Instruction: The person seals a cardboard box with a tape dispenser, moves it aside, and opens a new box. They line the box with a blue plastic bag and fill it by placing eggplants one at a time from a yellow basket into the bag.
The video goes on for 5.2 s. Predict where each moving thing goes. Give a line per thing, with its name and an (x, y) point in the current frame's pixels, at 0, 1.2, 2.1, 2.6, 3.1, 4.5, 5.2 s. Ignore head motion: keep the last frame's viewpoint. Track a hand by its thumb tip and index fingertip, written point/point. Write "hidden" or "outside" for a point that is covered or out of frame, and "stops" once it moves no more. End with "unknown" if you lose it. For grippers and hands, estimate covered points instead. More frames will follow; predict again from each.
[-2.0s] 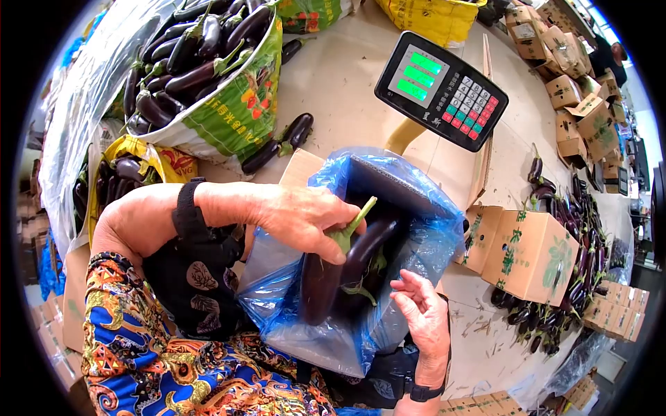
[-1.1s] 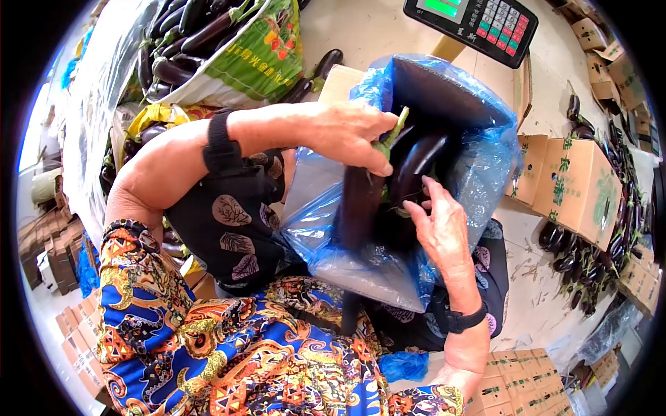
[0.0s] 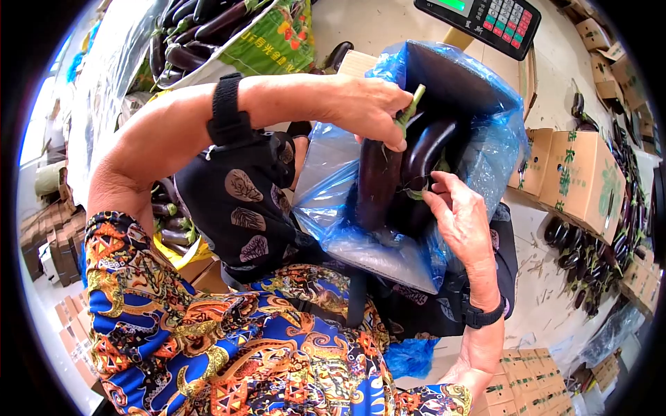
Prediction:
long purple eggplant with long green stem: (378, 179) (448, 184) (446, 186) (445, 193) stops
curved purple eggplant: hidden hidden hidden hidden hidden (140, 210) (138, 143)
left hand: (398, 147)/(396, 113) (244, 129)/(255, 127) (276, 145)/(268, 159) (259, 145)/(260, 152) (267, 139)/(273, 138) (151, 208)/(149, 221) (133, 148)/(148, 142)
right hand: (426, 196)/(433, 175) (435, 170)/(479, 146) (447, 162)/(474, 141) (510, 163)/(527, 145) (523, 176)/(535, 160) (444, 210)/(459, 193) (322, 187)/(318, 110)

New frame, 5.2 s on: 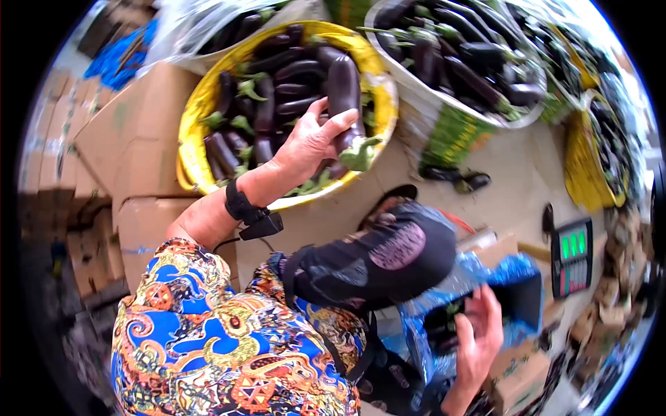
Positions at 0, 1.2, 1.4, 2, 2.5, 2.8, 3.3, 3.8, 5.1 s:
long purple eggplant with long green stem: (459, 337) (459, 337) (459, 337) (459, 337) (459, 337) (447, 329) (456, 337) (449, 372) (430, 363)
curved purple eggplant: (344, 102) (441, 328) (469, 341) (480, 357) (455, 339) (456, 331) (453, 323) (461, 325) (465, 330)
left hand: (351, 114)/(342, 104) (419, 288)/(443, 295) (442, 324)/(459, 300) (467, 326)/(500, 340) (456, 307)/(462, 320) (458, 304)/(461, 318) (453, 305)/(482, 302) (448, 326)/(462, 300) (473, 308)/(478, 301)
right hand: (455, 321)/(485, 288) (461, 316)/(483, 319) (464, 329)/(484, 329) (457, 339)/(473, 325) (473, 332)/(483, 330) (473, 309)/(496, 314) (483, 325)/(492, 323) (491, 352)/(491, 343) (428, 325)/(448, 314)

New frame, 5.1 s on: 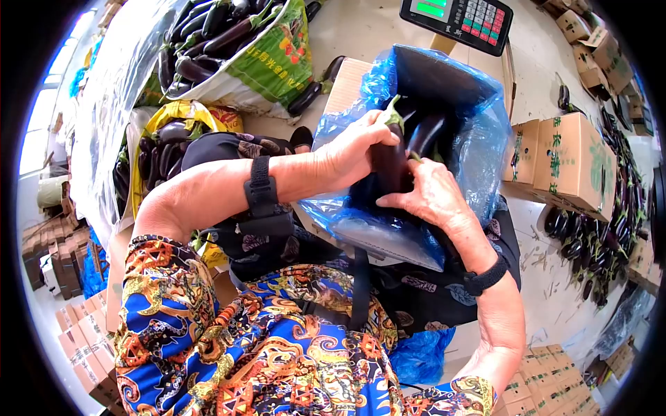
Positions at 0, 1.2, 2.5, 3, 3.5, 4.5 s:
long purple eggplant with long green stem: (450, 237) hidden hidden (473, 230) (471, 222) (468, 209)
curved purple eggplant: (389, 161) (376, 189) (396, 204) stops
dark eggplant with broad green cap: (397, 125) (397, 125) (397, 125) (404, 117) (408, 125) (413, 126)
left hand: (394, 135)/(400, 126) (384, 154)/(398, 140) (377, 173)/(382, 160) (378, 171)/(386, 162) (390, 160)/(400, 148) (392, 139)/(396, 133)
right hand: (387, 203)/(404, 173) (394, 213)/(403, 206) (420, 211)/(427, 199) (438, 172)/(438, 170) (405, 208)/(405, 200) (417, 168)/(419, 172)

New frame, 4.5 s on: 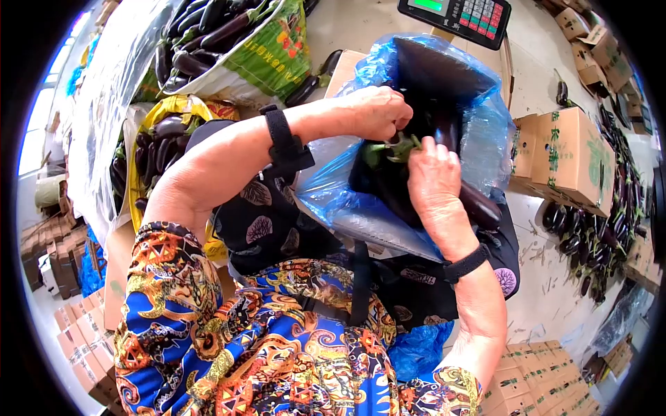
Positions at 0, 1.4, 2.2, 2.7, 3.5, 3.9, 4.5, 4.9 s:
long purple eggplant with long green stem: (468, 203) hidden hidden hidden (455, 227) (448, 235) (460, 226) (446, 182)
dark eggplant with broad green cap: (414, 120) (403, 116) (396, 120) (391, 128) (395, 115) stops
glossy dark eggplant with thin curved stem: (445, 128) (445, 128) (445, 128) (445, 128) (445, 128) (424, 141) (424, 134) (424, 134)
left hand: (392, 133)/(396, 127) (370, 148)/(361, 147) (367, 168)/(363, 165) (363, 144)/(378, 123) (390, 168)/(393, 163) (383, 179)/(385, 174) (377, 192)/(402, 168) (433, 221)/(434, 174)
right hand: (417, 162)/(419, 166) (432, 152)/(433, 150) (422, 154)/(428, 152) (430, 165)/(426, 167) (428, 174)/(439, 164) (416, 175)/(429, 172) (430, 159)/(431, 154) (477, 114)/(462, 104)

